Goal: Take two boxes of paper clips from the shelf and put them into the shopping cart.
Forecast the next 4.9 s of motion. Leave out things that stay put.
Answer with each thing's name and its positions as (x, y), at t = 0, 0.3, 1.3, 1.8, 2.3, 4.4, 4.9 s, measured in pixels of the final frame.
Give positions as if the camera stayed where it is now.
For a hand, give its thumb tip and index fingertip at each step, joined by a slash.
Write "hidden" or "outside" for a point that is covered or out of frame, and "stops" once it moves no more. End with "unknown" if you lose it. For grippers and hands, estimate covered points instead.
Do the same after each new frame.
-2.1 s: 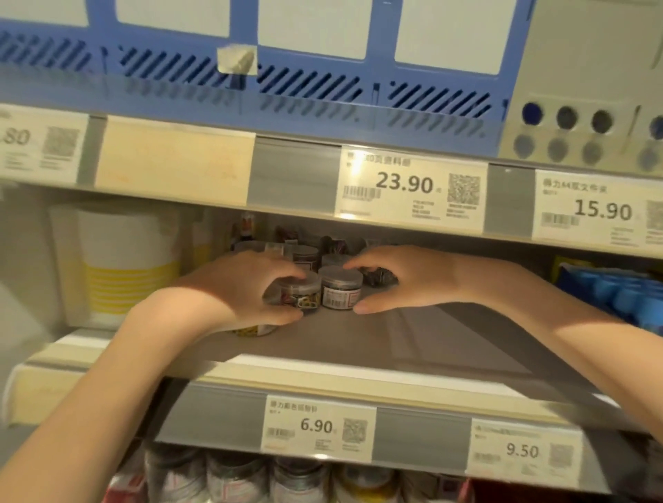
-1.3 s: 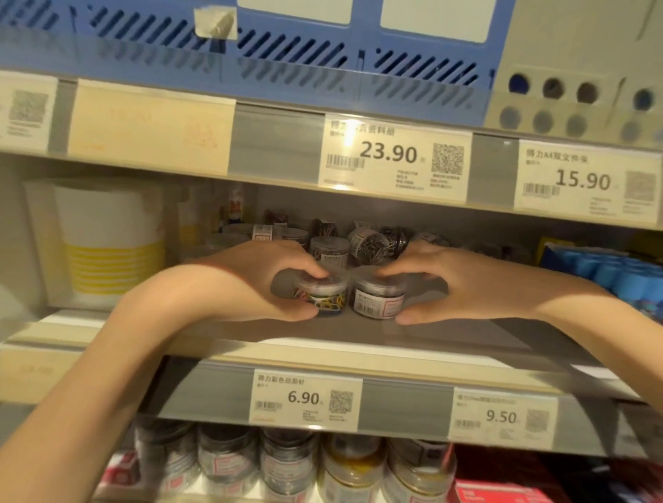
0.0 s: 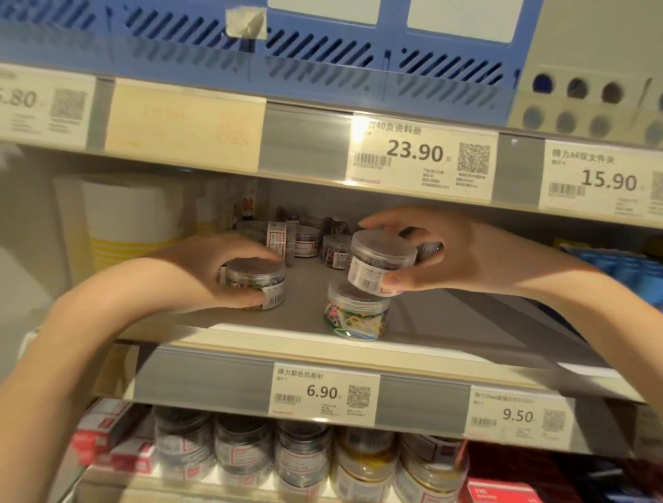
clear tub of colored paper clips: (357, 311) (357, 311) (468, 321) (512, 324) (513, 324) (495, 324) (485, 321)
clear tub of silver paper clips: (380, 263) (364, 270) (484, 282) (529, 288) (532, 287) (508, 286) (495, 283)
clear tub of colored paper clips: (255, 283) (256, 283) (298, 288) (345, 302) (342, 306) stops
left hand: (274, 297)/(286, 256) (269, 296)/(289, 258) (325, 306)/(342, 266) (357, 300)/(376, 268) (344, 256)/(361, 229) unknown
right hand: (386, 283)/(356, 227) (357, 297)/(332, 243) (476, 335)/(437, 256) (542, 339)/(479, 256) (534, 352)/(478, 256) (483, 323)/(460, 259) (481, 329)/(462, 275)

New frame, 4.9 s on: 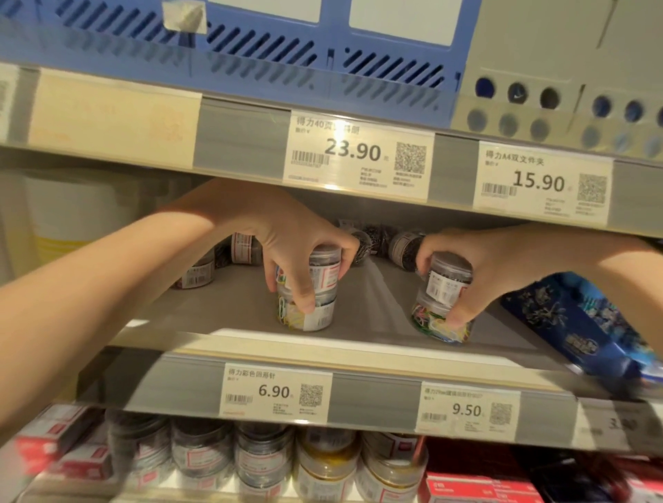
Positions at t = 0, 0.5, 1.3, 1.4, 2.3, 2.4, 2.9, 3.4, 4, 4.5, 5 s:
clear tub of colored paper clips: (441, 318) (443, 321) (416, 280) (410, 278) outside outside hidden hidden hidden hidden hidden
clear tub of silver paper clips: (452, 281) (444, 286) (449, 288) (446, 290) outside outside outside hidden hidden hidden hidden
clear tub of colored paper clips: (307, 306) (306, 308) (296, 300) (291, 302) hidden hidden hidden hidden hidden hidden hidden
clear tub of paper clips with red and white label: hidden (318, 269) (306, 280) (304, 279) outside outside outside hidden outside outside outside
right hand: (438, 326)/(422, 274) (437, 334)/(413, 286) (424, 318)/(418, 253) (420, 324)/(418, 249) outside outside outside unknown

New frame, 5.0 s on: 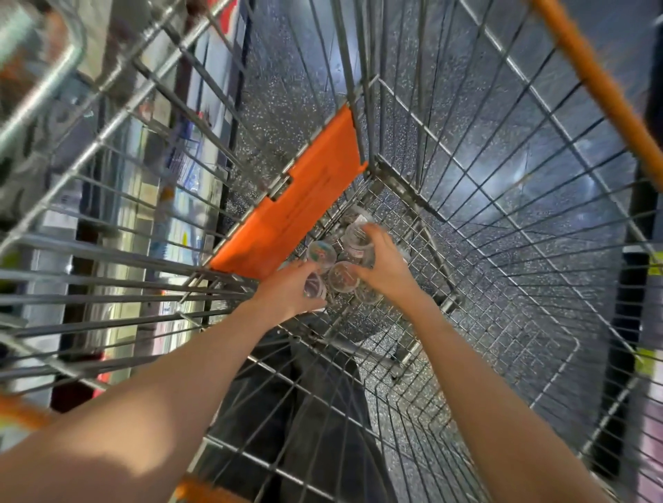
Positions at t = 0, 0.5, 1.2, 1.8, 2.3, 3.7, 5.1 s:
clear tub of paper clips with red and white label: (313, 287) (276, 305) (276, 305) (276, 305) (276, 305) (276, 305) hidden
wire shopping cart with orange trim: (399, 275) (399, 275) (399, 275) (361, 243) (344, 183) (321, 140) (321, 140)
left hand: (328, 303)/(327, 264) (299, 247)/(307, 233) (9, 140)/outside outside outside outside unknown
right hand: (345, 271)/(358, 225) (322, 226)/(345, 164) (176, 53)/outside outside outside outside unknown

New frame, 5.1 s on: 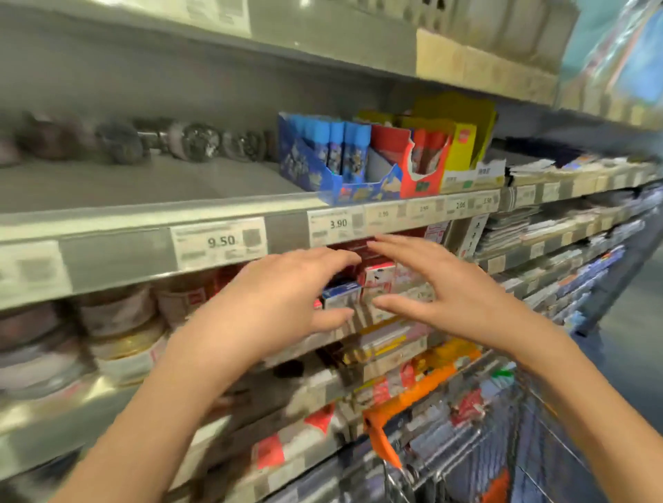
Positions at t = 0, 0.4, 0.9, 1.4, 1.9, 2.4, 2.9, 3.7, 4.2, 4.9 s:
clear tub of silver paper clips: (119, 141) (119, 141) (119, 141) (119, 141) (114, 137) (98, 151) (97, 154) (58, 175) stops
clear tub of paper clips with red and white label: (194, 141) (194, 141) (194, 141) hidden hidden hidden (191, 137) (196, 144) (198, 147) (208, 160)
left hand: (364, 308)/(379, 245) (256, 217)/(278, 155) (105, 168)/(119, 121) (43, 150)/(61, 114) (42, 151)/(63, 120) (69, 167)/(87, 125) (78, 176)/(87, 137) (47, 126)/(73, 119) outside outside/(21, 119)
right hand: (373, 302)/(360, 237) (265, 220)/(257, 155) (160, 159)/(148, 110) (110, 150)/(96, 108) (99, 163)/(88, 113) (94, 170)/(65, 110) (167, 161)/(150, 105) (176, 150)/(168, 121) (179, 150)/(170, 124) (191, 165)/(168, 131)

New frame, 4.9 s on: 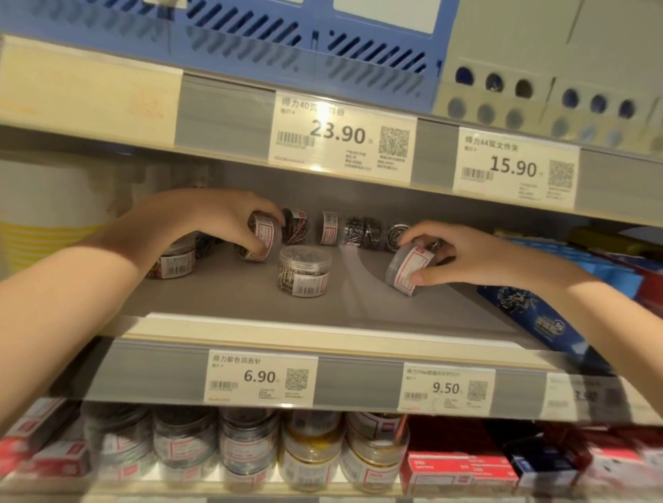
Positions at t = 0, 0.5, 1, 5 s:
clear tub of paper clips with red and white label: (411, 268) (415, 291) (413, 291) (354, 280)
clear tub of paper clips with red and white label: (261, 235) (275, 225) (305, 227) hidden
clear tub of striped paper clips: (400, 236) (400, 236) (400, 236) (368, 240)
left hand: (265, 252)/(288, 221) (279, 247)/(289, 211) (318, 244)/(318, 208) unknown
right hand: (408, 281)/(395, 247) (413, 317)/(425, 278) (425, 321)/(432, 285) (369, 269)/(348, 225)

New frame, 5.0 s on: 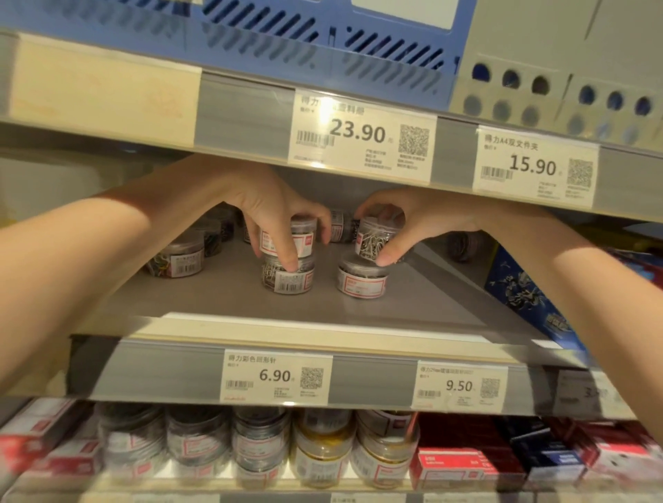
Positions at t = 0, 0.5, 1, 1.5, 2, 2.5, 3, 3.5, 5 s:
clear tub of silver paper clips: (288, 275) (287, 275) (286, 275) (304, 277) (474, 303) outside hidden hidden hidden
clear tub of paper clips with red and white label: (363, 278) (364, 280) (366, 279) (371, 279) (503, 296) outside outside outside outside
clear tub of paper clips with red and white label: hidden hidden (295, 239) (304, 243) (450, 305) outside outside outside outside
clear tub of striped paper clips: (377, 239) (361, 244) (365, 244) (386, 252) (532, 301) outside outside outside outside
right hand: (379, 267)/(356, 223) (355, 272)/(338, 234) (355, 282)/(349, 233) (364, 287)/(375, 236) (503, 332)/(526, 257) outside outside outside outside

